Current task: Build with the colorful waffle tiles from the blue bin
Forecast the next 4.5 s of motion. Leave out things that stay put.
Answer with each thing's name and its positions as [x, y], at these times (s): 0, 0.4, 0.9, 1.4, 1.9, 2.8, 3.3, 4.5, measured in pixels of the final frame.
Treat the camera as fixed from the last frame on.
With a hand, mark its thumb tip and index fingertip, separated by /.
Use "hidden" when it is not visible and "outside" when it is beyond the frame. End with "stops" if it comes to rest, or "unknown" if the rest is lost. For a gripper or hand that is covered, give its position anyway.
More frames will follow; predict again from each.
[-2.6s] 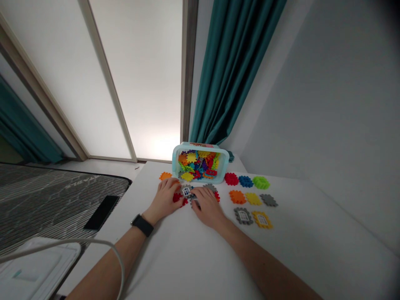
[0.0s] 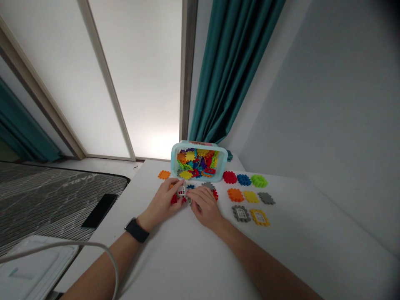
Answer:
left hand: [181, 198]/[186, 182] [181, 199]/[186, 184] [183, 201]/[188, 186] [180, 201]/[182, 187] [179, 199]/[181, 185] [178, 197]/[182, 187] [182, 193]/[182, 202] [183, 193]/[182, 200]
right hand: [194, 201]/[184, 196] [190, 201]/[186, 194] [191, 202]/[186, 195] [192, 202]/[187, 195] [195, 199]/[190, 195] [195, 199]/[189, 196] [193, 190]/[190, 190] [194, 191]/[193, 194]

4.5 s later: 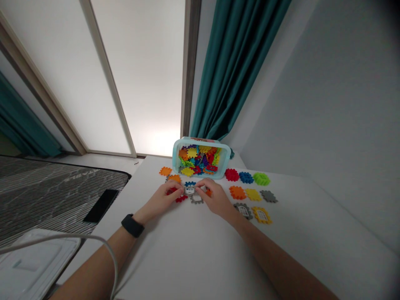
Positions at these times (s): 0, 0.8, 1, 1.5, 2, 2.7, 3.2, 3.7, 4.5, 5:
white window insert: [190, 190] [187, 189] [188, 190] [190, 193] [211, 199] [246, 208] [244, 210] stops
left hand: [185, 189]/[184, 196] [178, 194]/[182, 184] [178, 195]/[183, 185] [183, 202]/[186, 188] [205, 209]/[207, 193] [236, 214]/[239, 208] [236, 215]/[239, 212] stops
right hand: [196, 188]/[195, 190] [194, 197]/[192, 187] [193, 199]/[191, 187] [194, 202]/[191, 190] [215, 209]/[212, 198] [254, 217]/[251, 209] [251, 219]/[247, 213] stops

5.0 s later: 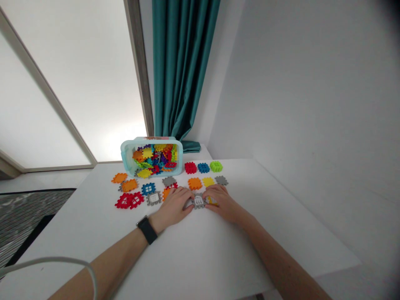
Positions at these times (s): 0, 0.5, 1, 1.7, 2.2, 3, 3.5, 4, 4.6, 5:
blue window waffle tile: [148, 189] [148, 189] [148, 189] [148, 189] [148, 189] [148, 189] [148, 189] [148, 189] [141, 199] [143, 194]
left hand: [192, 207]/[194, 203] [192, 207]/[193, 203] [189, 204]/[190, 199] [146, 202]/[148, 199] [150, 208]/[150, 206] [136, 205]/[141, 200] [140, 205]/[141, 202] [140, 205]/[140, 201] [136, 207]/[137, 202] [135, 205]/[134, 201]
right hand: [206, 206]/[203, 202] [207, 206]/[203, 202] [208, 203]/[203, 199] [173, 211]/[169, 209] [162, 221]/[152, 217] [166, 221]/[153, 216] [165, 223]/[153, 221] [166, 222]/[152, 220] [166, 223]/[154, 222] [166, 214]/[156, 210]

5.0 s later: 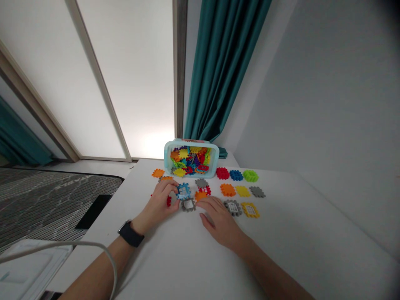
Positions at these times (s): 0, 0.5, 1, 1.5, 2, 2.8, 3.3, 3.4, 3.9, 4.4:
blue window waffle tile: [183, 191] [197, 206] [197, 208] [200, 206] [198, 206] [198, 205] [197, 203] [197, 202] [198, 204] [200, 207]
left hand: [176, 200]/[177, 196] [188, 215]/[191, 209] [191, 207]/[194, 205] [193, 216]/[195, 200] [190, 216]/[193, 199] [191, 214]/[193, 198] [191, 212]/[193, 197] [191, 211]/[192, 196] [193, 214]/[194, 198] [192, 215]/[195, 198]
right hand: [204, 214]/[195, 208] [206, 212]/[198, 210] [204, 207]/[200, 199] [207, 203]/[205, 202] [205, 216]/[196, 209] [206, 214]/[198, 206] [209, 210]/[204, 203] [217, 201]/[211, 197] [206, 212]/[202, 203] [205, 216]/[200, 205]

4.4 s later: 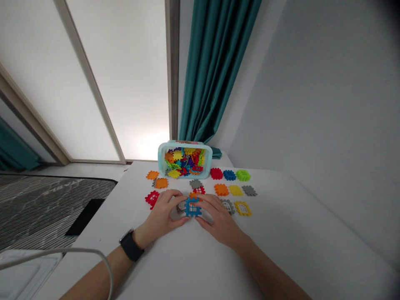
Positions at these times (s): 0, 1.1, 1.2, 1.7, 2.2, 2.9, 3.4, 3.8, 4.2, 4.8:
blue window waffle tile: [193, 208] [233, 189] [236, 186] [234, 174] [232, 173] stops
left hand: [186, 216]/[189, 199] [228, 198]/[229, 183] [230, 193]/[232, 181] [229, 196]/[231, 193] [227, 198]/[229, 194] [227, 196]/[229, 194] [228, 196]/[229, 195] [228, 196]/[228, 195] [228, 196]/[229, 195] [222, 187]/[222, 186]
right hand: [199, 216]/[193, 206] [238, 196]/[233, 190] [241, 194]/[236, 188] [240, 180]/[236, 175] [236, 177]/[232, 172] [236, 178]/[232, 173] [235, 179]/[232, 173] [235, 179]/[232, 174] [235, 178]/[232, 173] [232, 181]/[227, 178]

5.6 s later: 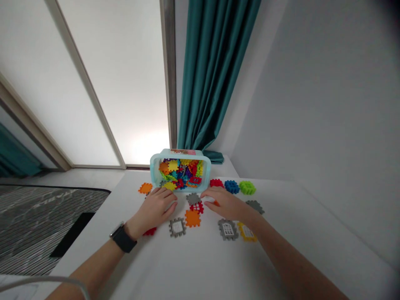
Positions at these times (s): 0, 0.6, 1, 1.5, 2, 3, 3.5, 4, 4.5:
orange waffle tile: [146, 188] [146, 188] [146, 188] [145, 189] [152, 198] [157, 203] stops
orange waffle tile: [154, 199] [154, 199] [154, 199] [154, 199] [163, 209] [175, 208] stops
solid gray waffle tile: [147, 200] [147, 200] [147, 200] [147, 201] [155, 210] [166, 213] [166, 213] [166, 213] hidden
stack of red window waffle tiles: [150, 231] [150, 231] [150, 231] [150, 231] [150, 231] [150, 231] [146, 221] [150, 222] [166, 223]
left hand: [176, 204]/[176, 205] [142, 204]/[148, 204] [142, 205]/[147, 201] [142, 205]/[148, 199] [150, 216]/[156, 212] [148, 215]/[157, 209] [137, 228]/[150, 212] [143, 229]/[145, 218] [166, 233]/[168, 215]
right hand: [205, 203]/[200, 201] [193, 209]/[189, 209] [185, 219]/[181, 214] [178, 239]/[170, 227] [178, 241]/[170, 228] [179, 235]/[173, 218] [179, 236]/[174, 218] [178, 235]/[174, 219] [178, 233]/[172, 213]

